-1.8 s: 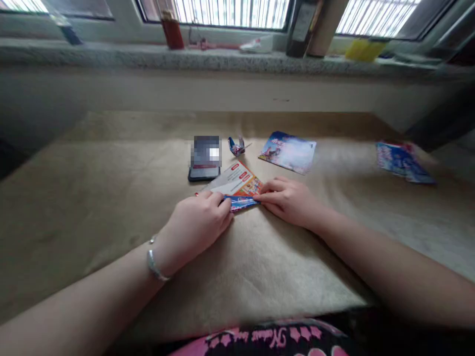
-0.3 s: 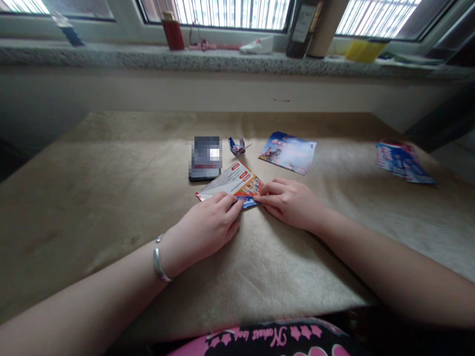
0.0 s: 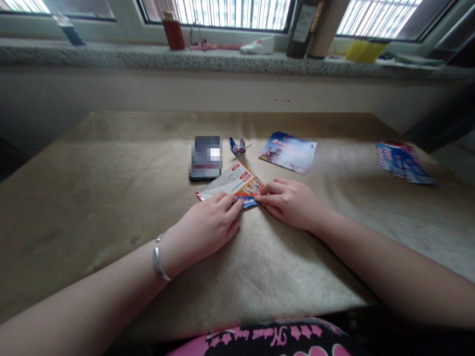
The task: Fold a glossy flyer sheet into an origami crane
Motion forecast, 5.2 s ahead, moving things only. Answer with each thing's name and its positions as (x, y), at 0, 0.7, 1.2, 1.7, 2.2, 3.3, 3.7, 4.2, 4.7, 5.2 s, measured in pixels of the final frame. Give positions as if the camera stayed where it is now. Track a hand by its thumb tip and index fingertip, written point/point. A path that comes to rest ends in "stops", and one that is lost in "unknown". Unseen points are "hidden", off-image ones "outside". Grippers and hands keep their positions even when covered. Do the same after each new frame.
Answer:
left hand: (240, 223)/(244, 205) (242, 219)/(247, 204) (244, 222)/(254, 207) (244, 221)/(251, 207) (244, 222)/(249, 210) (244, 223)/(249, 212) (243, 223)/(249, 212) (243, 223)/(248, 213) (242, 224)/(247, 213) (242, 222)/(248, 209)
right hand: (263, 204)/(256, 202) (260, 208)/(253, 206) (262, 207)/(253, 207) (261, 209)/(251, 207) (265, 204)/(261, 206) (281, 199)/(274, 203) (286, 197)/(279, 202) (289, 197)/(283, 204) (280, 197)/(272, 201) (263, 210)/(252, 211)

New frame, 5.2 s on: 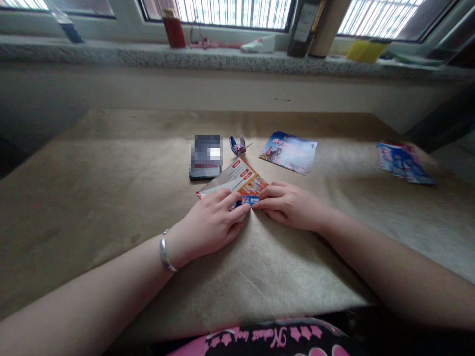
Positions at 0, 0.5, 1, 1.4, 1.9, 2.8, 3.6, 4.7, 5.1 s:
partly folded blue, orange and white flyer: (239, 186) (240, 185) (241, 187) (241, 187) (241, 188) (242, 190) (243, 190) (243, 190) (249, 191)
left hand: (244, 221)/(250, 209) (246, 220)/(254, 207) (243, 215)/(241, 214) (239, 215)/(238, 217) (239, 216)/(237, 218) (229, 220)/(229, 225) (228, 226)/(224, 229) (234, 216)/(242, 209) (237, 220)/(251, 208)
right hand: (264, 209)/(253, 211) (263, 207)/(255, 211) (265, 207)/(255, 211) (266, 208)/(255, 212) (267, 208)/(256, 212) (269, 208)/(258, 212) (271, 208)/(259, 212) (292, 196)/(284, 204) (289, 187)/(279, 188)

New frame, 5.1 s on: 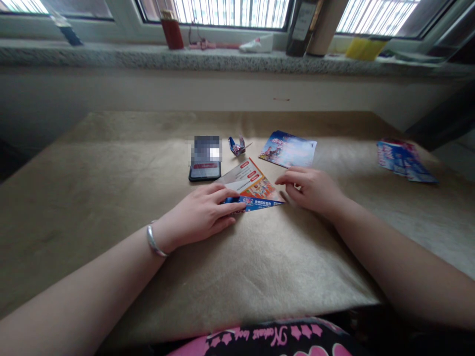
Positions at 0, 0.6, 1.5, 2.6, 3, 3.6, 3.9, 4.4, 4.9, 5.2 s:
partly folded blue, orange and white flyer: (247, 189) (256, 197) (257, 200) (254, 191) (258, 193) (262, 192) (266, 189) stops
left hand: (234, 219)/(248, 207) (233, 217)/(254, 221) (240, 222)/(257, 223) (239, 223)/(249, 216) (238, 215)/(247, 207) (235, 217)/(252, 207) stops
right hand: (287, 185)/(278, 186) (277, 188)/(263, 180) (280, 182)/(269, 179) (281, 196)/(277, 199) (283, 207)/(280, 212) (287, 206)/(287, 211) (282, 197)/(281, 200) (275, 192)/(280, 194) (274, 189)/(277, 190) (276, 186)/(278, 188)

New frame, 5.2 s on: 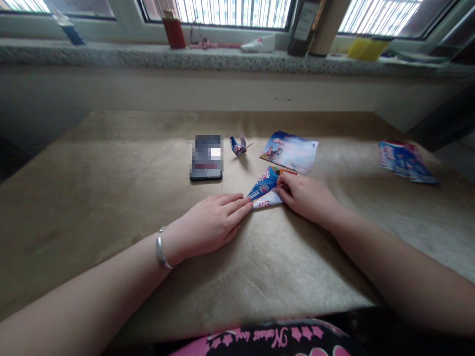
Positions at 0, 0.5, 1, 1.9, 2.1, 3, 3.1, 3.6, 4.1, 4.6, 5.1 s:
right hand: (278, 189)/(280, 190) (280, 187)/(283, 190) (279, 186)/(275, 179) (262, 197)/(265, 199) (261, 197)/(265, 198) (261, 198)/(266, 196) (262, 198)/(266, 196) (260, 200)/(264, 198) stops

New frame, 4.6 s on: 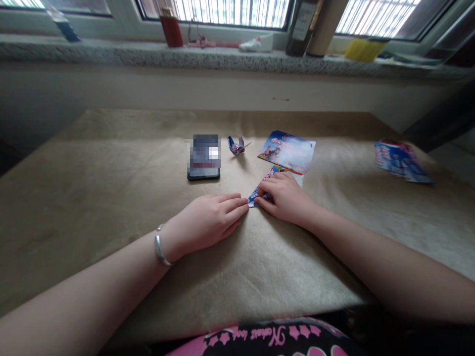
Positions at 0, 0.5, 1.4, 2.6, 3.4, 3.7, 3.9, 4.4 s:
left hand: (242, 220)/(252, 210) (242, 219)/(253, 207) (242, 220)/(252, 209) (239, 224)/(253, 208) (239, 220)/(250, 212) (239, 220)/(250, 212) (241, 219)/(249, 212) (238, 219)/(244, 216)
right hand: (255, 200)/(261, 199) (255, 200)/(261, 199) (256, 199)/(262, 198) (256, 201)/(259, 198) (254, 208)/(249, 210) stops

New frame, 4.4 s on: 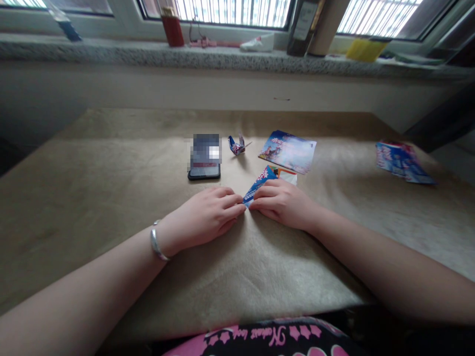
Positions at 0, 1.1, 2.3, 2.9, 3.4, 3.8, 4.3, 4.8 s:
left hand: (238, 218)/(244, 215) (234, 220)/(249, 210) (238, 215)/(244, 211) (240, 218)/(252, 206) (238, 219)/(251, 207) (237, 215)/(243, 211) (240, 218)/(252, 204) (240, 220)/(253, 206)
right hand: (256, 207)/(249, 211) (256, 209)/(249, 210) (260, 204)/(256, 208) (259, 203)/(257, 206) (270, 202)/(262, 206) (265, 202)/(255, 205) stops

